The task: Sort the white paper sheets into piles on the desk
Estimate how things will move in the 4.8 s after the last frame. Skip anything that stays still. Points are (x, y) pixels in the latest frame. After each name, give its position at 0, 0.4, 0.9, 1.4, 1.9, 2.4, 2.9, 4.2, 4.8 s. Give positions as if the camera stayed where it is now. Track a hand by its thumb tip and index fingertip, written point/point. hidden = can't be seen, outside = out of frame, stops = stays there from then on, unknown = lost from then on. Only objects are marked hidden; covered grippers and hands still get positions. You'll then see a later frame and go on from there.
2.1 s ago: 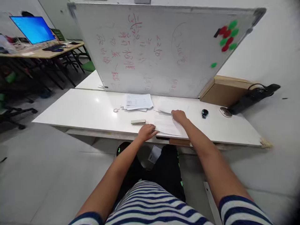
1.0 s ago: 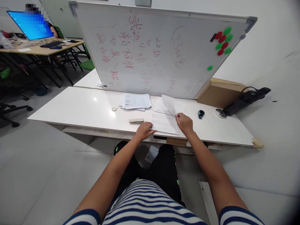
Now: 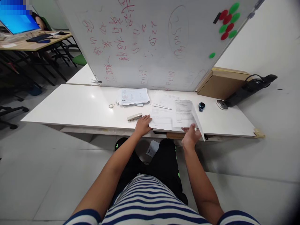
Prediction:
set of white printed sheets: (176, 117) (170, 123) (166, 123) (165, 143) (169, 124) (164, 112) (156, 117) (157, 120) (159, 127)
left hand: (152, 127)/(152, 119) (153, 125)/(151, 115) (150, 126)/(153, 122) (146, 144)/(151, 141) (146, 128)/(143, 118) (146, 113)/(146, 110) (145, 118)/(143, 114) (149, 120)/(149, 120) (146, 119)/(146, 117)
right hand: (191, 124)/(191, 124) (171, 130)/(170, 131) (166, 130)/(165, 135) (178, 136)/(173, 138) (175, 128)/(174, 125) (174, 118)/(172, 115) (165, 121)/(166, 115) (164, 124)/(163, 123) (166, 134)/(166, 133)

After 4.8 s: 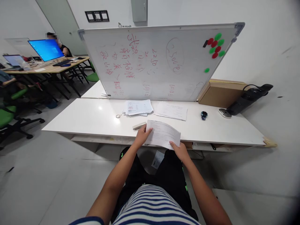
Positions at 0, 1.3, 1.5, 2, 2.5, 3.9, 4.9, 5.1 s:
set of white printed sheets: (162, 134) (159, 142) (158, 141) (160, 142) (161, 139) (159, 139) (160, 140) (163, 140)
left hand: (150, 127)/(150, 125) (149, 121)/(148, 118) (149, 121)/(148, 118) (146, 117)/(146, 116) (145, 116)/(146, 117) (149, 121)/(148, 119) (149, 120)/(149, 119) (145, 116)/(147, 116)
right hand: (170, 141)/(170, 141) (165, 149)/(164, 150) (164, 149)/(164, 150) (166, 149)/(165, 150) (166, 146)/(166, 147) (165, 145)/(165, 143) (166, 144)/(166, 143) (170, 145)/(170, 144)

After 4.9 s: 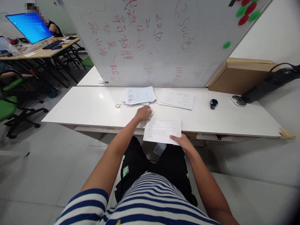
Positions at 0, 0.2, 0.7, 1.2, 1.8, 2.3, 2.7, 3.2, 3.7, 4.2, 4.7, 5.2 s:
set of white printed sheets: (163, 131) (166, 132) (184, 125) (172, 128) (141, 91) (140, 95) stops
set of white sheets with title page: hidden hidden hidden hidden hidden hidden (177, 101) (177, 101) (178, 122) (175, 121) stops
left hand: (151, 110)/(151, 109) (147, 106)/(149, 106) (148, 106)/(150, 108) unknown
right hand: (169, 136)/(169, 134) (173, 137)/(174, 136) (193, 136)/(193, 127) (182, 137)/(181, 131) (148, 95)/(149, 94) (156, 97)/(163, 88) (177, 108)/(177, 104) (183, 106)/(181, 105) (170, 131)/(170, 126) (184, 115)/(182, 109) (177, 107)/(175, 106) (175, 106)/(175, 102)

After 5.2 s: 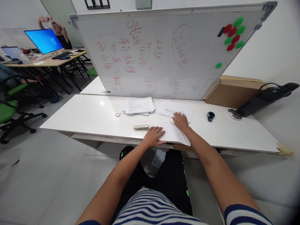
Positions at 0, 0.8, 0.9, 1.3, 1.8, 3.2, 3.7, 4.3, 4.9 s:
left hand: (166, 143)/(165, 131) (166, 142)/(165, 131) (166, 142)/(165, 131) (166, 143)/(165, 131) (166, 143)/(165, 131) (165, 143)/(165, 131) (165, 143)/(165, 131) (165, 142)/(164, 132) (161, 140)/(159, 140)
right hand: (174, 117)/(174, 113) (174, 117)/(174, 118) (174, 117)/(174, 118) (174, 117)/(173, 117) (180, 112)/(179, 112) (178, 118)/(177, 119) (178, 118)/(175, 118) (182, 123)/(180, 121) (175, 148)/(170, 143)

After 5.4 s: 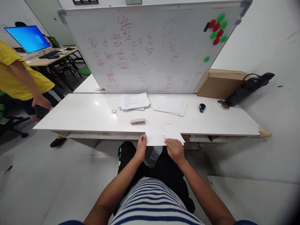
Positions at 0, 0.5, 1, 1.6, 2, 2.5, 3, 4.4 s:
set of white sheets with title page: (163, 135) (157, 140) (170, 121) (163, 124) (164, 125) (162, 136) (158, 137) (158, 136)
left hand: (146, 136)/(150, 134) (151, 143)/(152, 145) (156, 122)/(158, 124) (154, 123)/(155, 124) (156, 126)/(158, 128) (142, 121)/(142, 117) (143, 118)/(144, 121) (149, 114)/(145, 110)
right hand: (168, 146)/(162, 143) (170, 148)/(177, 138) (179, 123)/(180, 120) (172, 125)/(172, 124) (171, 131)/(169, 129) (170, 141)/(170, 139) (166, 141)/(165, 139) (166, 139)/(166, 138)

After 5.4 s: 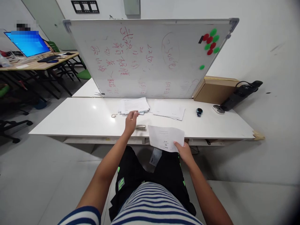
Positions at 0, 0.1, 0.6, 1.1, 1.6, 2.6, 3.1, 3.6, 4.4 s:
set of white sheets with title page: (166, 138) (170, 136) (169, 128) (167, 125) (165, 123) (136, 104) stops
left hand: (137, 114)/(139, 112) (142, 121)/(141, 116) (158, 130)/(156, 124) (153, 125)/(154, 124) (156, 125)/(157, 124) (130, 105)/(125, 103) (154, 132)/(153, 125) (162, 137)/(162, 127) (162, 137)/(161, 128)
right hand: (174, 142)/(173, 141) (177, 140)/(177, 139) (178, 131)/(178, 130) (174, 129)/(175, 127) (169, 128)/(170, 127) (172, 124)/(172, 123) (172, 124)/(173, 120) (168, 118)/(168, 113) (170, 119)/(169, 119)

